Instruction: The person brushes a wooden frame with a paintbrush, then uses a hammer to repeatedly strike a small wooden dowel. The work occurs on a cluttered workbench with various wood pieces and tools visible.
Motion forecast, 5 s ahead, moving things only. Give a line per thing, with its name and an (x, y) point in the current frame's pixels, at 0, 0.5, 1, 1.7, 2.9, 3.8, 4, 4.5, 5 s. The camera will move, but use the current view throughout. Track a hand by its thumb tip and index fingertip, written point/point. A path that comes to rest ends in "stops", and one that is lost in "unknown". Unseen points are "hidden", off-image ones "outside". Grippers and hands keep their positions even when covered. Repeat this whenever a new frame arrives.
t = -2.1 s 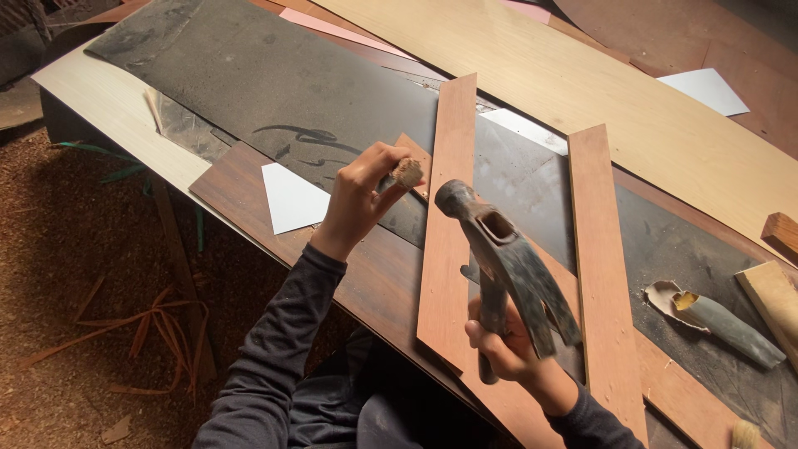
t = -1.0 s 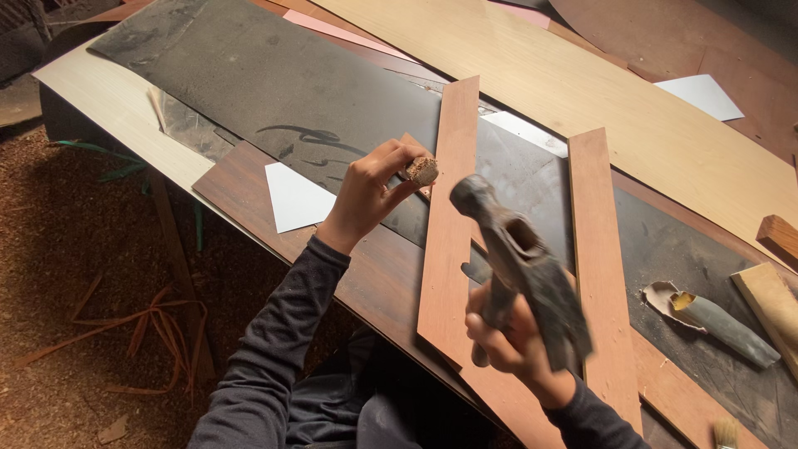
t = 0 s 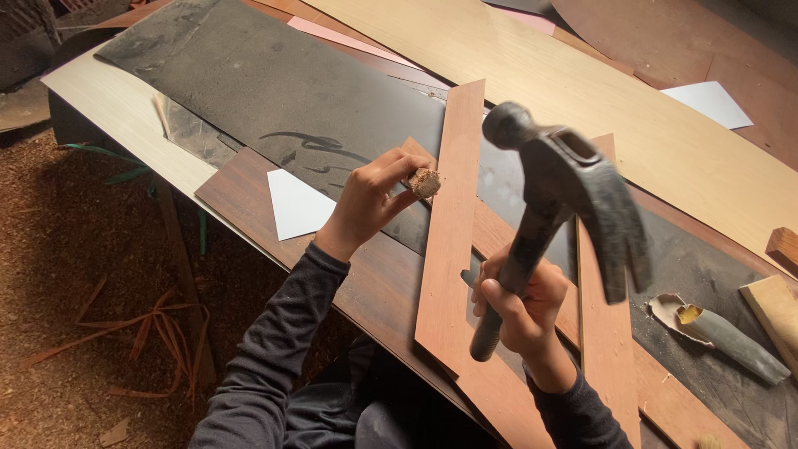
claw hammer with dark handle: (544, 210) (530, 210) (519, 212) (491, 224) (452, 235) (471, 227) (463, 231) (458, 231) (466, 226)
chisel with worn wooden dowel handle: (418, 185) (395, 178) (397, 180) (402, 179) (390, 171) (402, 168) (394, 169) (397, 173) (405, 172)
left hand: (431, 193)/(428, 166) (415, 181)/(408, 158) (420, 186)/(413, 164) (420, 186)/(415, 161) (417, 177)/(416, 155) stops
right hand: (489, 277)/(488, 278) (489, 280)/(490, 284) (483, 278)/(483, 283) (470, 290)/(465, 289) (449, 285)/(450, 290) (462, 280)/(456, 276) (455, 281)/(455, 284) (449, 281)/(448, 278) (454, 279)/(452, 279)

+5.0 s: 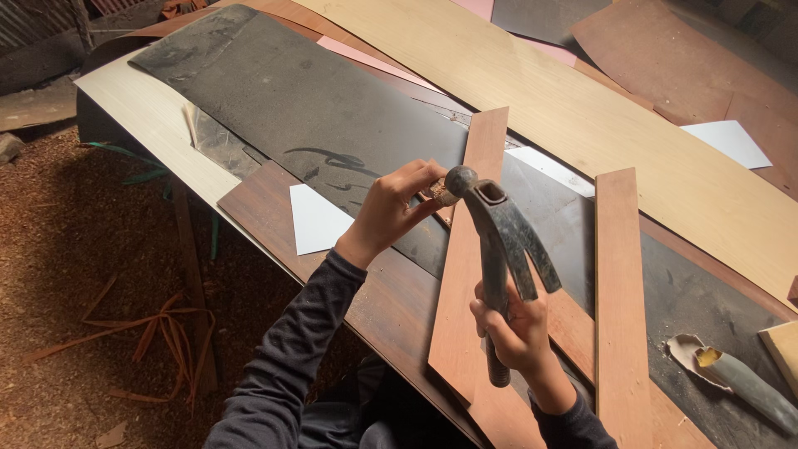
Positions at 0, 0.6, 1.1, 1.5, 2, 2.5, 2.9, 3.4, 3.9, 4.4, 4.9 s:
claw hammer with dark handle: (494, 249) (488, 251) (508, 253) (553, 244) (587, 291) (564, 311) (512, 303) (544, 327) (525, 305) (554, 350) (551, 292)
chisel with worn wooden dowel handle: (436, 193) (430, 189) (429, 183) (396, 179) (421, 214) (453, 224) (453, 223) (463, 221) (462, 219) (469, 222) (450, 202)
left hand: (454, 201)/(452, 179) (455, 196)/(451, 176) (449, 194)/(445, 171) (426, 190)/(414, 168) (451, 225)/(443, 201) (474, 234)/(473, 210) (475, 234)/(473, 206) (475, 232)/(476, 204) (478, 231)/(477, 204) (478, 233)/(479, 207) (473, 218)/(466, 197)
right hand: (480, 302)/(477, 301) (476, 304)/(473, 300) (490, 307)/(487, 307) (515, 306)/(514, 308) (551, 356)/(549, 354) (537, 369)/(536, 363) (497, 359)/(494, 353) (508, 369)/(507, 356) (510, 359)/(506, 356) (504, 366)/(506, 359) (524, 352)/(522, 351)

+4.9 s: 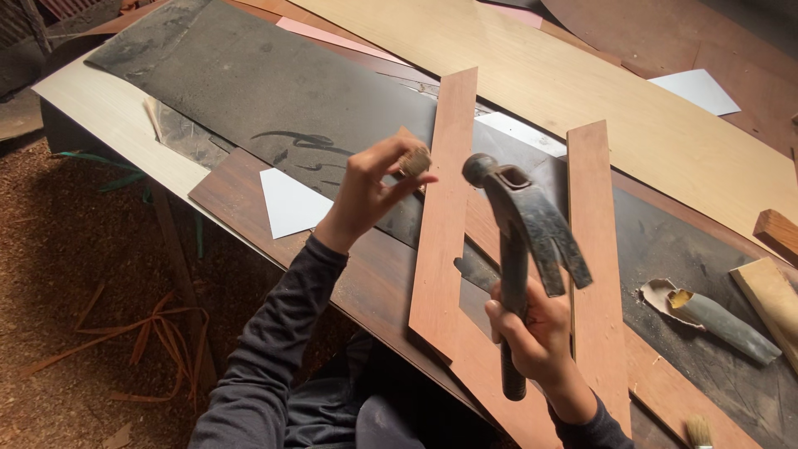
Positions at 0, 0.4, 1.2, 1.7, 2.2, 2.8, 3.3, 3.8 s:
claw hammer with dark handle: (515, 243) (537, 241) (509, 254) (487, 267) (493, 261) (553, 296) (487, 261) (500, 259)
chisel with worn wooden dowel handle: (410, 166) (399, 178) (432, 198) (424, 193) (425, 190) (433, 187) (421, 188) (407, 169)
left hand: (434, 180)/(426, 160) (430, 192)/(418, 170) (446, 206)/(444, 178) (445, 203)/(442, 178) (446, 203)/(443, 177) (450, 201)/(444, 175) (445, 197)/(443, 172) (431, 188)/(430, 164)
right hand: (493, 304)/(492, 303) (507, 306)/(508, 307) (493, 316)/(491, 305) (488, 327)/(493, 331) (492, 317)/(490, 321) (504, 347)/(505, 329) (484, 314)/(484, 319) (497, 319)/(497, 321)

